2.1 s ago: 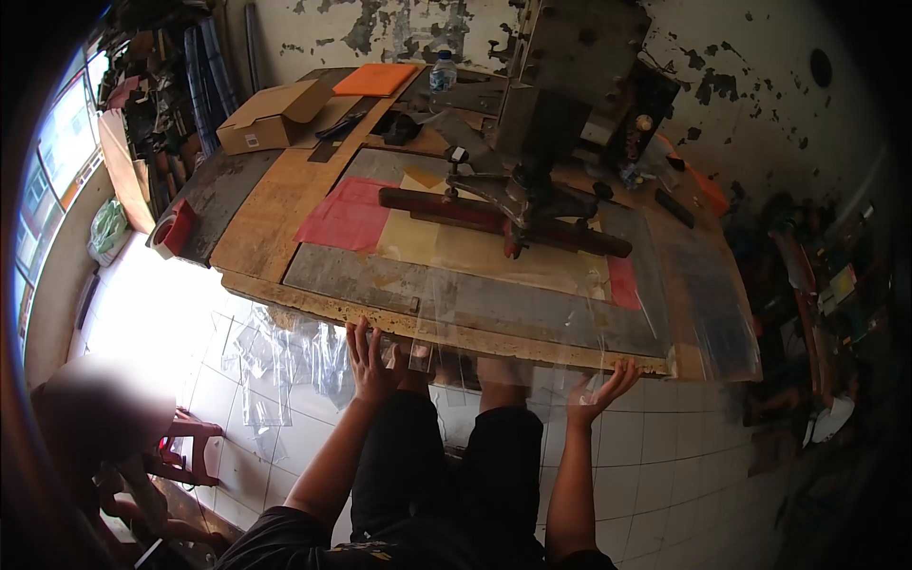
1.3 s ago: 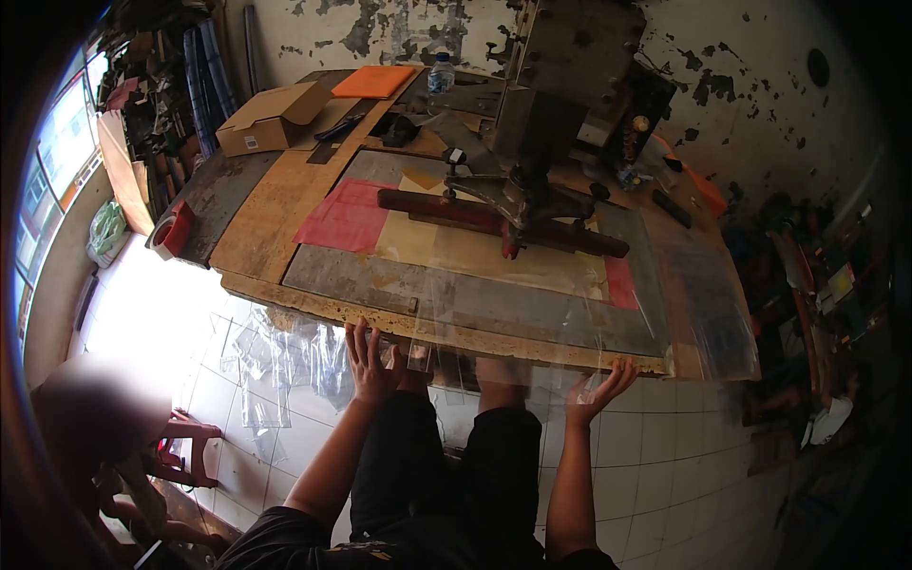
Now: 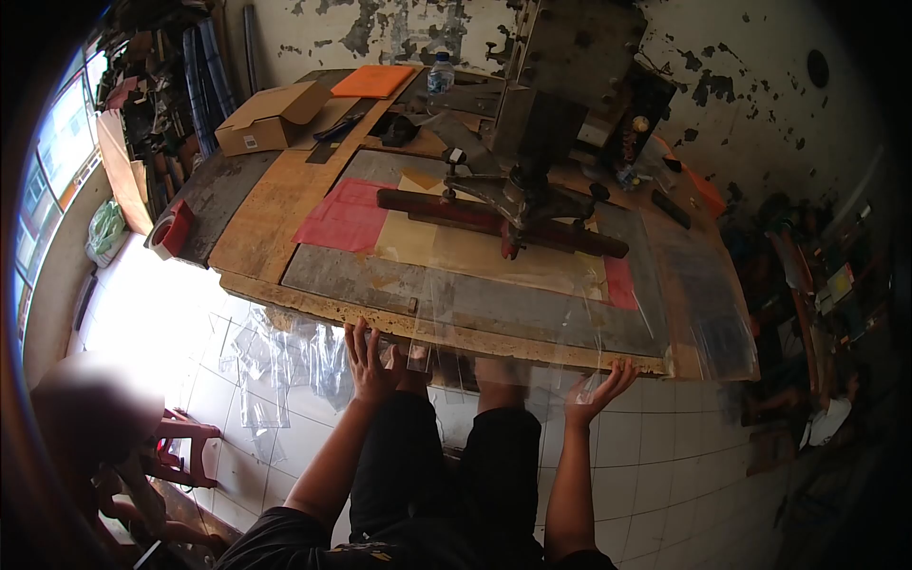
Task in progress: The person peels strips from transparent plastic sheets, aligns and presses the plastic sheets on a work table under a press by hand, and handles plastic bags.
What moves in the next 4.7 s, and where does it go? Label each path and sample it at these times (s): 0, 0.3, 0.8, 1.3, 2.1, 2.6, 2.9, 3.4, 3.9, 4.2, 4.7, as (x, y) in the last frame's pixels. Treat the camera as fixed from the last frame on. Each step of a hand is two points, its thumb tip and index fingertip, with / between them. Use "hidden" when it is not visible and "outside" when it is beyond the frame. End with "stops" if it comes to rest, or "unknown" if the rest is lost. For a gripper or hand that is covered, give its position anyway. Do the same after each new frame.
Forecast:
transparent plastic bag: (510, 328) (510, 328) (510, 328) (510, 328) (510, 328) (510, 328) (512, 330) (496, 354) (504, 366) (488, 351) (484, 340)
right hand: (587, 377)/(616, 359) (588, 377)/(617, 359) (588, 377)/(616, 360) (587, 380)/(617, 360) (608, 394)/(617, 365) (621, 390)/(619, 364) (615, 370)/(618, 358) (595, 382)/(601, 380) (603, 362)/(593, 357) (601, 322)/(608, 304) (588, 319)/(601, 293)

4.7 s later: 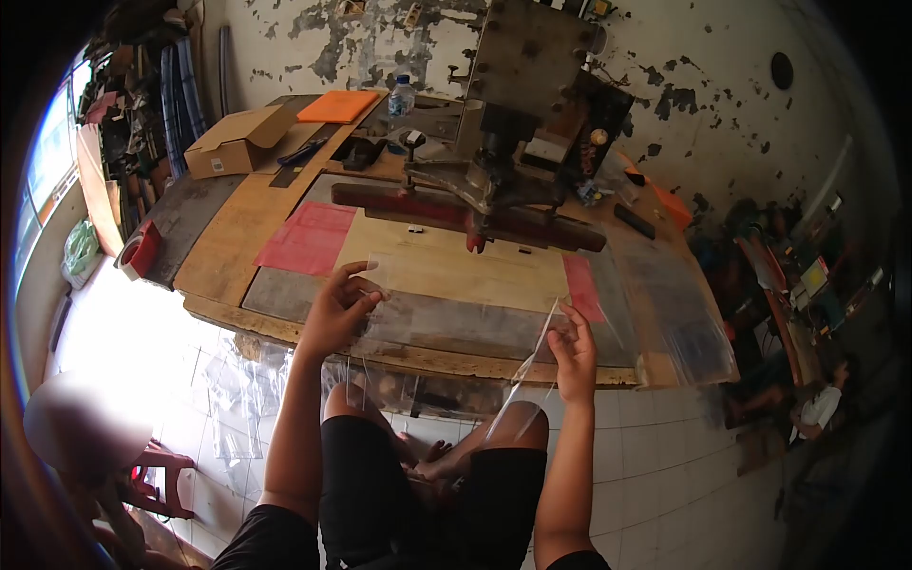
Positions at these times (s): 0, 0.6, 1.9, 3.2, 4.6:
left hand: (378, 298)/(371, 265) (382, 308)/(374, 256) (383, 316)/(382, 265) (379, 297)/(383, 290) (376, 293)/(381, 297)

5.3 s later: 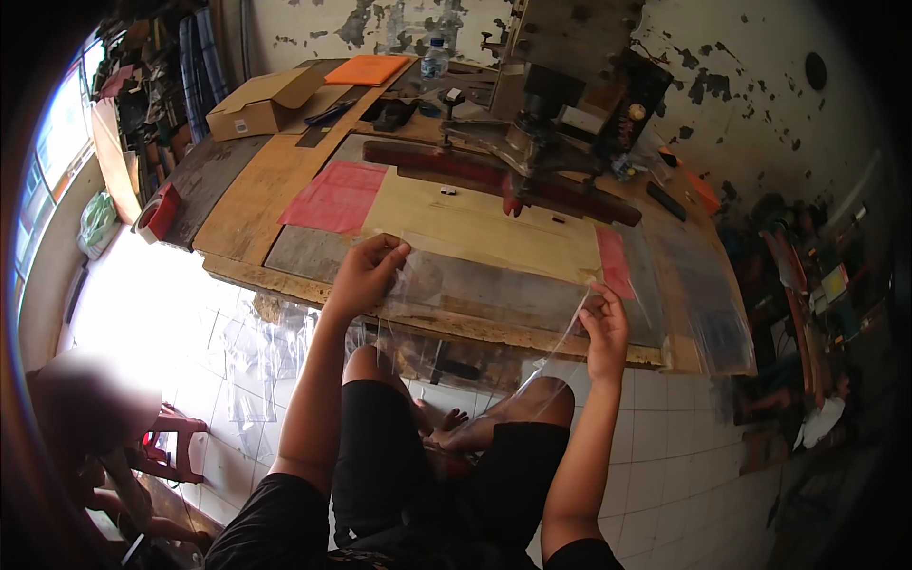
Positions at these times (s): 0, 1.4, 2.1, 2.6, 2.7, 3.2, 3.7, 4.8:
transparent plastic bag: (473, 335) (471, 332) (472, 332) (472, 332) (472, 333) (571, 306) (609, 434) (440, 444)
left hand: (406, 248)/(407, 255) (406, 248)/(407, 252) (407, 247)/(407, 250) (407, 247)/(407, 250) (407, 248)/(407, 250) (450, 383)/(444, 355) (507, 476)/(502, 481) (486, 453)/(482, 464)
right hand: (582, 312)/(593, 284) (581, 314)/(585, 283) (582, 314)/(585, 286) (581, 314)/(584, 287) (581, 313)/(584, 287) (694, 380)/(711, 353) (736, 436)/(767, 417) (473, 503)/(508, 446)

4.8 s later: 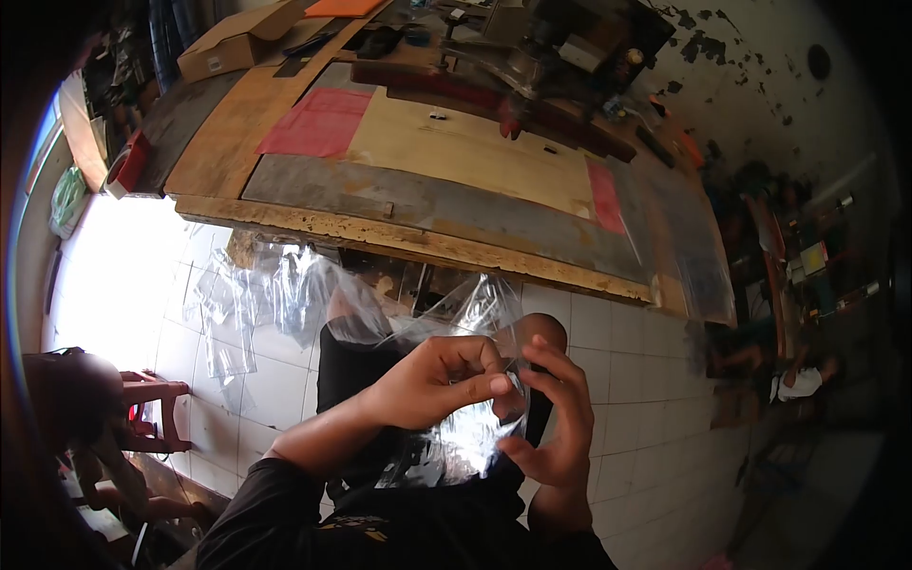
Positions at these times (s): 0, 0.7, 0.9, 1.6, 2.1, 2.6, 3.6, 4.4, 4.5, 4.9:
transparent plastic bag: (449, 373) (466, 380) (466, 382) (480, 386) (504, 352) (489, 315) (490, 298) stops
left hand: (501, 381)/(494, 394) (517, 386)/(533, 369) (511, 384)/(521, 353) (404, 328)/(392, 306) (422, 225)/(415, 220) (417, 190)/(414, 186) (414, 184)/(417, 185) stops
right hand: (489, 439)/(523, 372) (523, 383)/(539, 358) (533, 374)/(547, 359) (596, 339)/(603, 331) (627, 255)/(623, 254) (592, 237)/(590, 236) (589, 244)/(594, 233) stops

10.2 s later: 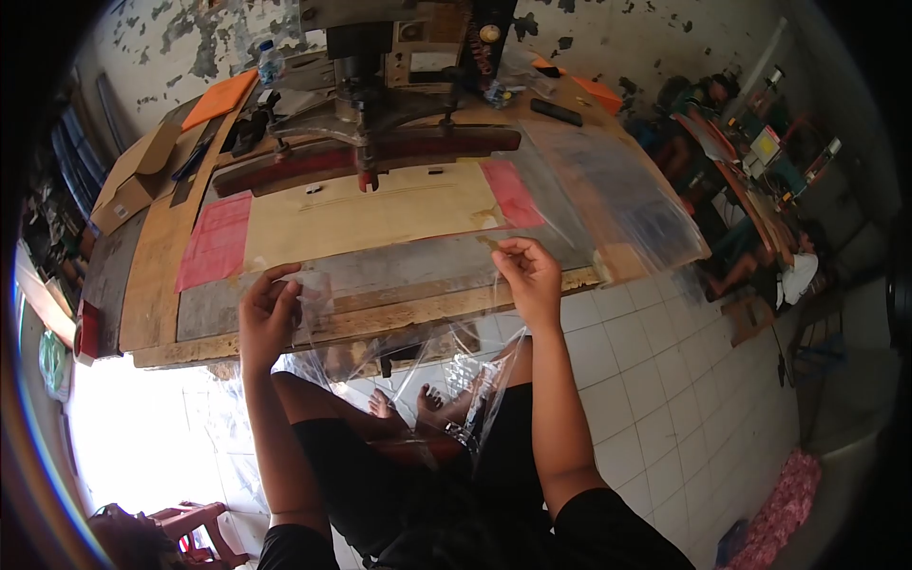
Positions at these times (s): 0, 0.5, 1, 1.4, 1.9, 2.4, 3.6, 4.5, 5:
transparent plastic bag: (409, 349) (416, 355) (410, 336) (394, 343) (385, 300) (392, 262) stops
left hand: (297, 285)/(298, 267) (303, 293)/(296, 268) (401, 252)/(398, 236) (391, 254)/(389, 248) (381, 218)/(382, 219) (372, 218)/(376, 207) (368, 221)/(370, 212) (364, 212)/(372, 212) (375, 234)/(375, 230)
right hand: (496, 253)/(500, 244) (499, 273)/(499, 263) (409, 258)/(406, 231) (422, 230)/(423, 229) (411, 210)/(407, 207) (418, 215)/(406, 202) (419, 209)/(409, 198) (423, 208)/(413, 206) (419, 224)/(414, 212)

